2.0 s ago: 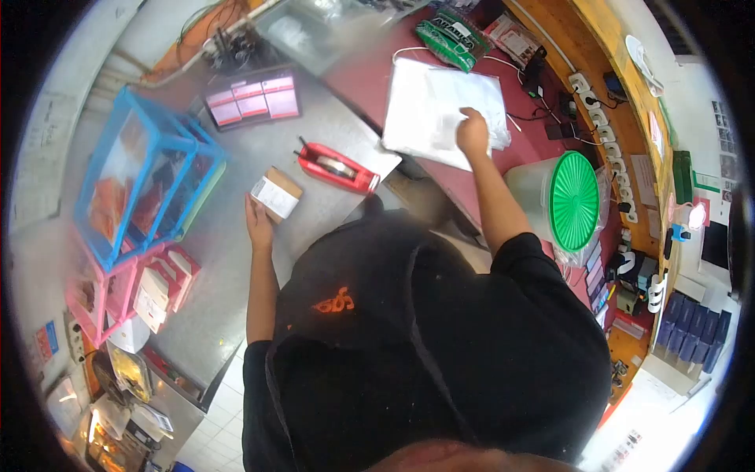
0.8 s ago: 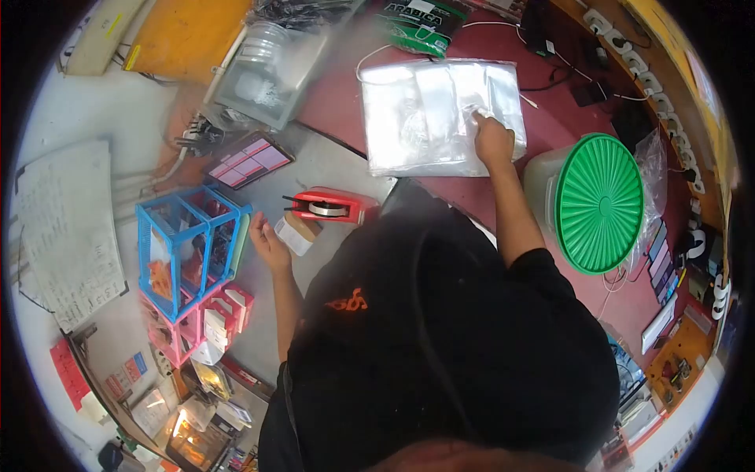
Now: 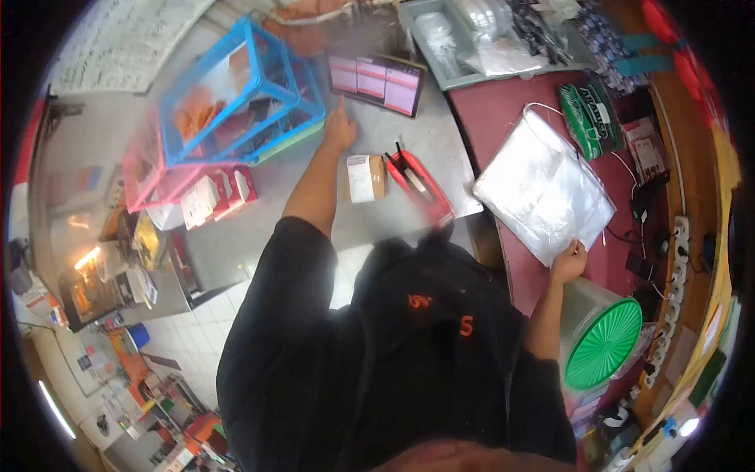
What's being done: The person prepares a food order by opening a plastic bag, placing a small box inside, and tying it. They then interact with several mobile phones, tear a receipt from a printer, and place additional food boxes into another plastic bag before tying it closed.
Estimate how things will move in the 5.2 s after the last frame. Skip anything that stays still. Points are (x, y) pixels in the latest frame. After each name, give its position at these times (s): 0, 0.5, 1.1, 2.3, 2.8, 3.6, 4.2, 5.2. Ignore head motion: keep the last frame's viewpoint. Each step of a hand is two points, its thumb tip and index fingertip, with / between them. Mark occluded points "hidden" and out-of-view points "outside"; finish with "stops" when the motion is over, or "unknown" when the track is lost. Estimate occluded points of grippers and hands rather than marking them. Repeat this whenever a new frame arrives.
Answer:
clear plastic bag: (562, 201) (591, 208) (650, 209) (644, 152) (649, 166) (507, 273) (500, 201) (106, 297)
left hand: (352, 121)/(339, 96) (360, 113)/(343, 89) (358, 112)/(341, 91) (359, 111)/(342, 90) (358, 110)/(342, 87) (502, 230)/(526, 165) (459, 204)/(482, 190) (93, 295)/(97, 313)
right hand: (575, 239)/(577, 241) (631, 224)/(629, 226) (708, 209)/(700, 211) (678, 180)/(672, 177) (700, 211)/(696, 204) (517, 245)/(510, 252) (604, 77)/(462, 3) (142, 308)/(137, 290)

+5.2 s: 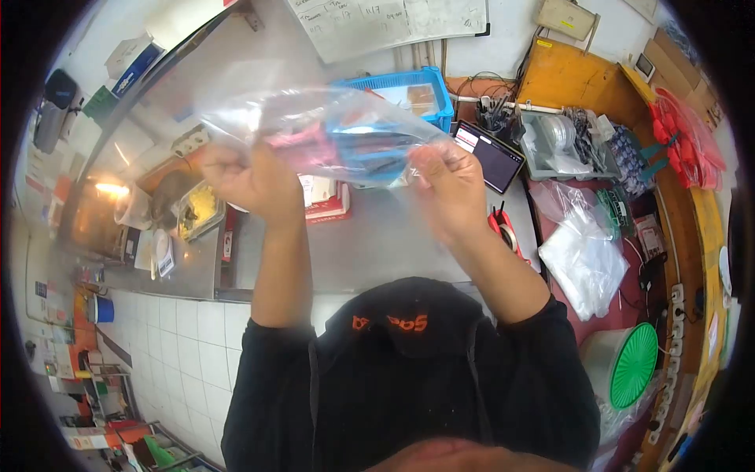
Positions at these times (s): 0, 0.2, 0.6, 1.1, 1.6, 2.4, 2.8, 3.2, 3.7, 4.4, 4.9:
clear plastic bag: (324, 132) (364, 167) (395, 230) (405, 216) (399, 230) (384, 222) (383, 201) (408, 197) (450, 158) (551, 125) (532, 122)
left hand: (255, 132)/(236, 155) (308, 154)/(288, 156) (385, 209)/(380, 214) (382, 208)/(368, 215) (378, 218)/(363, 225) (357, 189)/(354, 180) (352, 178)/(343, 182) (337, 170)/(330, 174) (382, 131)/(382, 119) (484, 176)/(489, 178) (447, 100)/(436, 97)
right hand: (418, 159)/(406, 148) (429, 145)/(419, 155) (366, 223)/(382, 219) (386, 213)/(388, 205) (394, 216)/(398, 206) (419, 215)/(426, 219) (419, 219)/(428, 210) (475, 216)/(487, 208) (529, 155)/(527, 140) (538, 171)/(529, 152) (587, 122)/(582, 128)

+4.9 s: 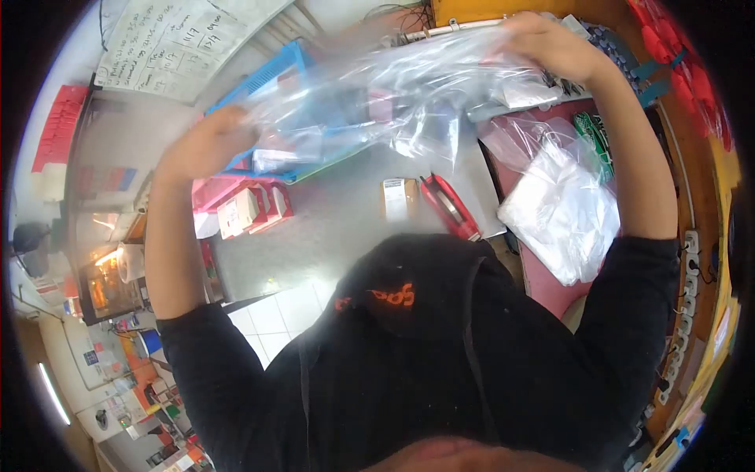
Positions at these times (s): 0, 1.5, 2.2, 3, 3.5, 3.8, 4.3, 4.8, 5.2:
clear plastic bag: (525, 142) (582, 164) (500, 209) (223, 308) (235, 274) (250, 254) (223, 282) (255, 297) (244, 279)
left hand: (253, 135)/(252, 128) (544, 174)/(545, 159) (346, 226)/(393, 211) (257, 269)/(261, 271) (230, 220)/(230, 219) (256, 256)/(259, 261) (222, 224)/(219, 241) (275, 260)/(271, 266) (244, 230)/(244, 244)
right hand: (507, 52)/(503, 60) (481, 243)/(483, 243) (482, 211)/(467, 163) (254, 278)/(255, 275) (275, 257)/(278, 250) (311, 215)/(312, 222) (284, 289)/(298, 306) (314, 279)/(311, 276) (319, 278)/(323, 290)

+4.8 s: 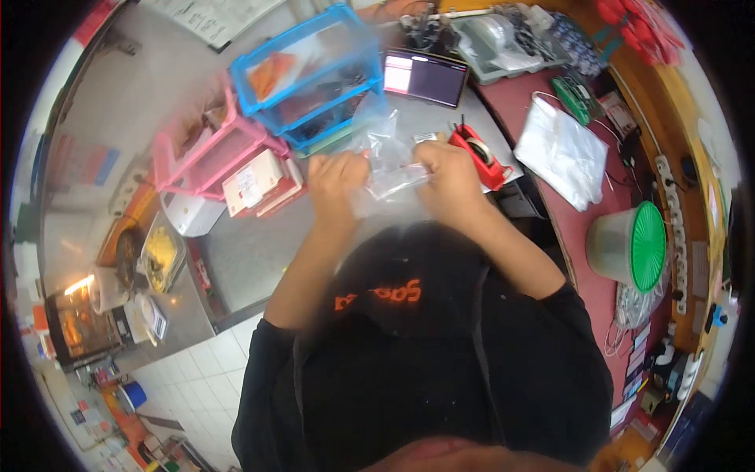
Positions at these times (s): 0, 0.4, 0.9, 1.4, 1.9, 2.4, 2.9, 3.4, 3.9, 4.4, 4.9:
clear plastic bag: (389, 165) (376, 135) (364, 149) (429, 132) (434, 158) (384, 151) (377, 152) (498, 87) (475, 81) (465, 100) (447, 132)
left hand: (367, 163)/(362, 171) (320, 136)/(317, 154) (288, 118)/(280, 138) (371, 188)/(376, 152) (441, 195)/(443, 168) (334, 113)/(331, 143) (306, 121)/(302, 137) (518, 76)/(515, 42) (450, 85)/(427, 94) (424, 103)/(409, 103) (430, 144)/(414, 149)
right hand: (421, 176)/(424, 165) (430, 169)/(442, 177) (439, 169)/(447, 175) (462, 93)/(496, 104) (477, 84)/(498, 99) (434, 132)/(423, 126) (462, 139)/(455, 150) (555, 135)/(545, 135) (492, 99)/(482, 85) (530, 111)/(518, 115) (547, 56)/(548, 56)

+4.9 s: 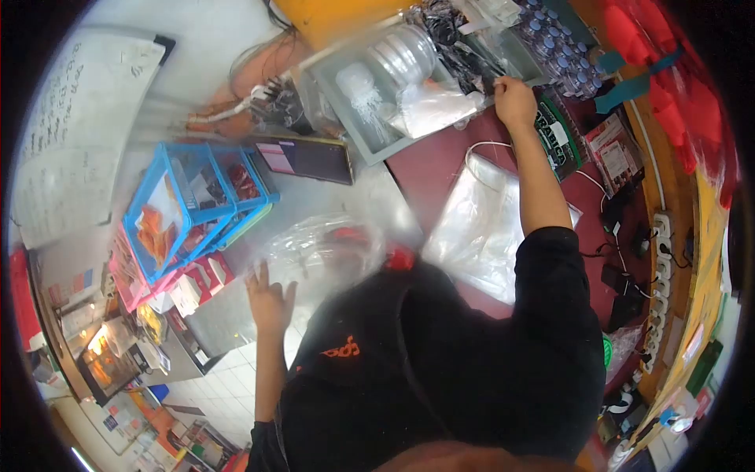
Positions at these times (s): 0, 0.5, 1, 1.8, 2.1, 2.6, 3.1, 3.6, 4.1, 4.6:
clear plastic bag: (321, 254) (254, 287) (270, 303) (267, 310) (256, 312) (262, 304) (234, 331) (252, 304) (228, 340) hidden
small brown box with white label: (314, 258) (314, 258) (299, 278) (217, 343) (217, 348) (204, 365) (204, 365) (204, 365) (204, 365) hidden
wrapped black plastic spoon: (486, 80) (419, 87) (298, 254) (240, 296) (250, 301) (255, 280) (234, 309) hidden hidden hidden
left hand: (293, 287)/(279, 294) (252, 328)/(245, 343) (268, 333)/(261, 342) (261, 328)/(257, 331) (252, 333)/(248, 332) (244, 319)/(245, 323) (220, 348)/(226, 351) (227, 333)/(221, 335) (213, 344)/(213, 350) (238, 355)/(214, 348)
right hand: (498, 85)/(501, 83) (459, 103)/(475, 101) (318, 271)/(311, 252) (263, 319)/(239, 293) (267, 310)/(248, 297) (259, 279)/(260, 276) (254, 323)/(257, 306) (254, 290)/(253, 283) (261, 342)/(264, 337) (230, 353)/(228, 351)

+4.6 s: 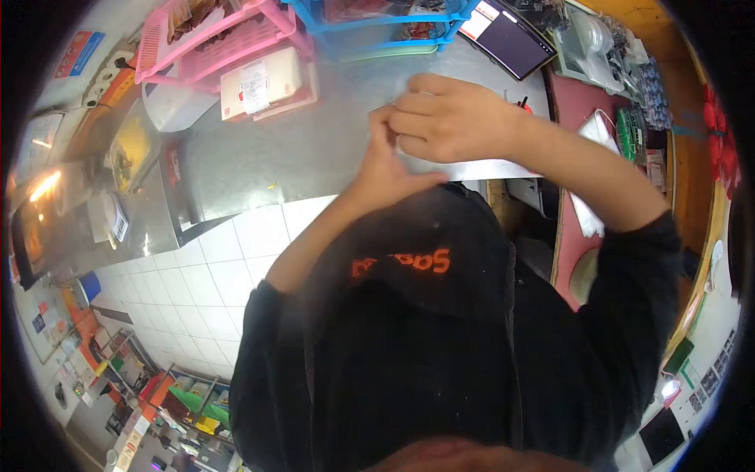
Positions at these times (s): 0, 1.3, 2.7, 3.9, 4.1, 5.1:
clear plastic bag: hidden (440, 126) (566, 48) (413, 111) (418, 109) (475, 139)
small brown box with white label: hidden (385, 124) (525, 52) (451, 128) (453, 126) (487, 117)
wrapped black plastic spoon: hidden hidden (447, 60) (457, 131) (463, 128) hidden
clear wrapped plastic utensil: hidden hidden hidden hidden (558, 45) (564, 19)
left hand: (434, 148)/(407, 115) (427, 129)/(426, 97) (478, 188)/(503, 189) (438, 127)/(426, 138) (439, 123)/(429, 132) (473, 135)/(465, 126)
right hand: (423, 138)/(423, 133) (393, 138)/(392, 107) (545, 24)/outside (553, 48)/(552, 48) (558, 50)/(558, 50) (569, 38)/(566, 36)

